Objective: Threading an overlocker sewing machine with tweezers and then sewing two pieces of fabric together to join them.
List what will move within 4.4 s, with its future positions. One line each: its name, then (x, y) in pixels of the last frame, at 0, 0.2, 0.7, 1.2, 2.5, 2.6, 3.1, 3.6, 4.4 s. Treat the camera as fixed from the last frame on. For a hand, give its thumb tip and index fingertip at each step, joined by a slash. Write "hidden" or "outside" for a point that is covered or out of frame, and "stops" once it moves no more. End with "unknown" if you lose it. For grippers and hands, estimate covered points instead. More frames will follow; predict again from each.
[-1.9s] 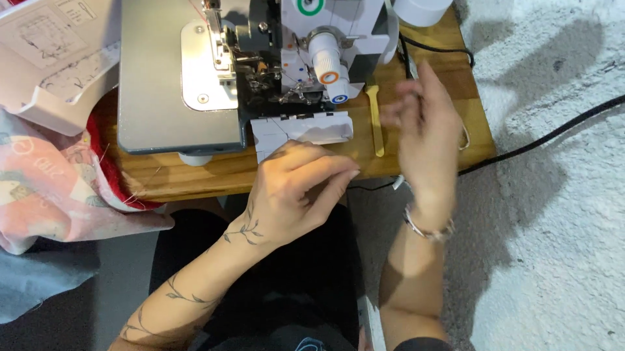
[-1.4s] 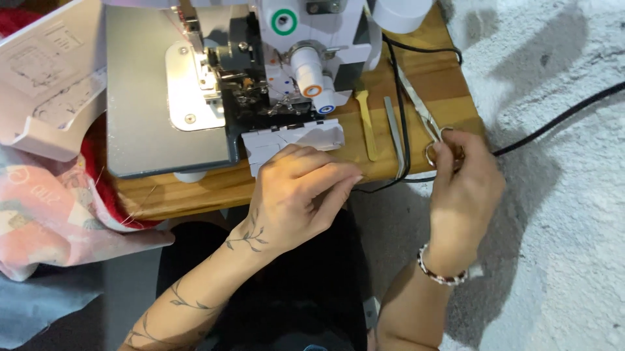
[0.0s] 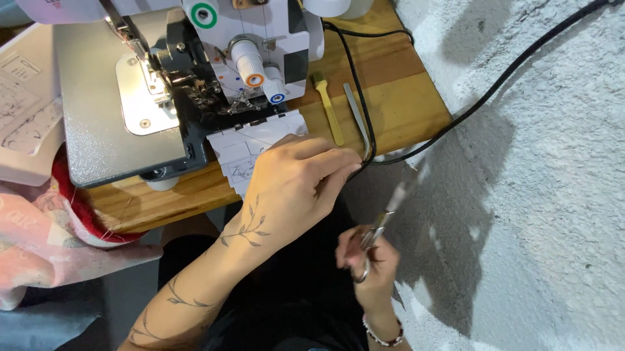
silver metal scissors: (381, 224) (409, 161) (385, 87) (369, 83) stops
thin dark sewing thread: hidden hidden (231, 146) (206, 140) (201, 151) (203, 153) (206, 159) stops
left hand: (353, 160)/(357, 163) (336, 166)/(340, 168) (295, 176)/(297, 179) (271, 183)/(274, 182) (260, 199)/(264, 197) (263, 200)/(267, 198) (282, 208)/(284, 204) (278, 201)/(282, 199) (283, 206)/(285, 206)
right hand: (351, 250)/(343, 256) (389, 194)/(395, 187) (390, 107)/(397, 102) (339, 209)/(362, 249) (380, 124)/(373, 114) (378, 118)/(376, 107) (335, 118)/(342, 110) (344, 119)/(350, 114) (304, 37)/outside

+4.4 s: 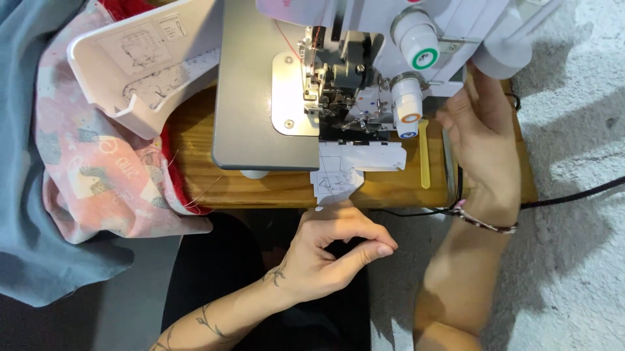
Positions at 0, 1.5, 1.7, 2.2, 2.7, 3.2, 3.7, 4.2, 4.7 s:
curved metal tweezers: (449, 166) (449, 166) (449, 166) (449, 166) (449, 166) (449, 166) (453, 155) (484, 261) (375, 238)
thin dark sewing thread: (326, 171) (327, 168) (327, 167) (327, 164) (329, 164) (332, 174) (374, 210) (324, 202) (313, 196)
left hand: (390, 244)/(392, 245) (399, 250)/(401, 249) (404, 249)/(405, 249) (406, 249)/(408, 249) (407, 249)/(408, 249) (396, 234)/(398, 232) (372, 216)/(377, 204) (321, 207)/(339, 196) (311, 201)/(325, 189)
right hand: (453, 85)/(461, 44) (450, 85)/(450, 51) (445, 95)/(461, 44) (441, 99)/(475, 38) (450, 92)/(472, 39) (507, 133)/(510, 122) (446, 164)/(453, 148) (481, 260)/(513, 266) (380, 239)/(416, 247)

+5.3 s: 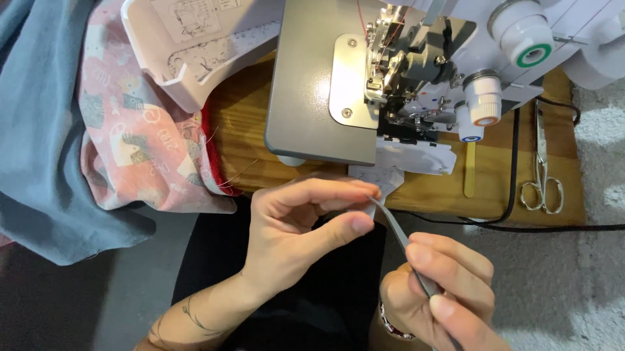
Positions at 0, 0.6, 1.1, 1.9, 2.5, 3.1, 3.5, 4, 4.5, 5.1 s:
curved metal tweezers: (415, 263) (413, 267) (455, 258) (427, 153) (422, 148) (430, 149) (446, 149) (431, 148) (429, 140) (436, 140)
thin dark sewing thread: (371, 198) (360, 203) (402, 182) (392, 87) (391, 84) hidden hidden hidden hidden hidden
left hand: (364, 221)/(365, 195) (355, 207)/(367, 206) (340, 217)/(355, 193) (289, 176)/(293, 173) stops
right hand: (425, 280)/(447, 298) (424, 286)/(446, 296) (457, 251)/(483, 283) (418, 161)/(444, 182) (412, 155)/(437, 177) (421, 159)/(445, 180) (440, 166)/(461, 181) (430, 157)/(456, 173) (430, 149)/(452, 166) (440, 146)/(457, 164)

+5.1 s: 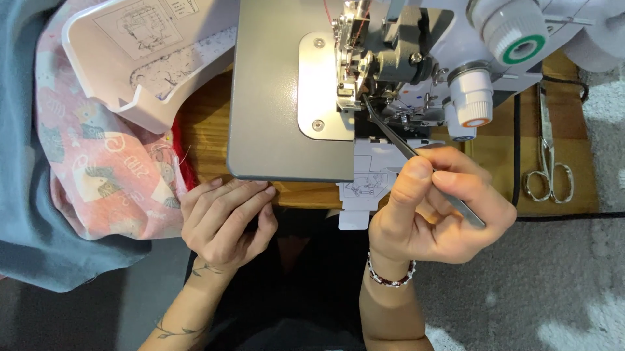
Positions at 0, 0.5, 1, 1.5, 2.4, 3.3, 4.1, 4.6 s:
curved metal tweezers: (420, 161) (416, 156) (415, 154) (419, 157) (419, 152) (424, 147) (418, 145) (401, 135)
right hand: (429, 161)/(450, 180) (424, 152)/(447, 174) (422, 151)/(445, 171) (429, 151)/(452, 171) (426, 145)/(448, 165) (471, 144)/(458, 175) (452, 153)/(447, 177) (414, 142)/(416, 176)

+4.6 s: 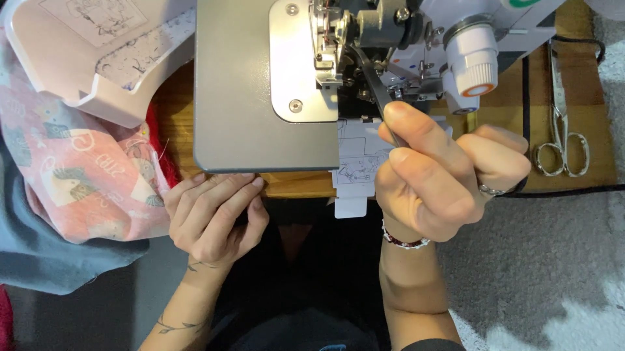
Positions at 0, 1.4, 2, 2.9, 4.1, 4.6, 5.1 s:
curved metal tweezers: (389, 112) (384, 108) (403, 123) (384, 110) (441, 169) (402, 143) (402, 131)
right hand: (404, 120)/(407, 159) (406, 129)/(395, 167) (422, 149)/(424, 186) (407, 142)/(396, 170) (444, 170)/(481, 217) (394, 156)/(426, 177) (399, 151)/(428, 160)

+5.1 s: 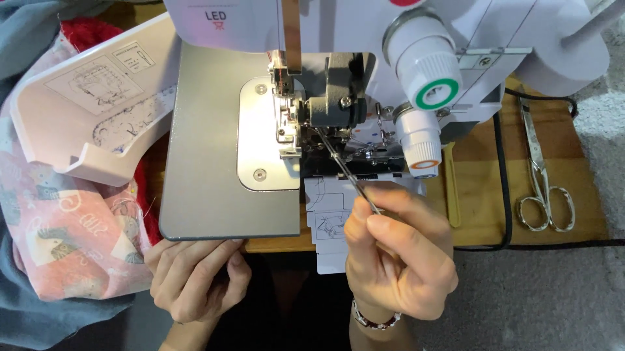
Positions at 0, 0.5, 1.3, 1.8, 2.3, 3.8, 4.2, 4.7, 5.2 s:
curved metal tweezers: (361, 192) (355, 188) (343, 195) (337, 192) (348, 190) (358, 209) (353, 205) (352, 199) (391, 224)
right hand: (360, 211)/(387, 221) (346, 199)/(373, 213) (332, 193)/(347, 217) (329, 196)/(341, 219) (338, 197)/(355, 214) (368, 222)/(404, 251) (357, 211)/(393, 245) (354, 208)/(387, 238) (392, 228)/(428, 259)

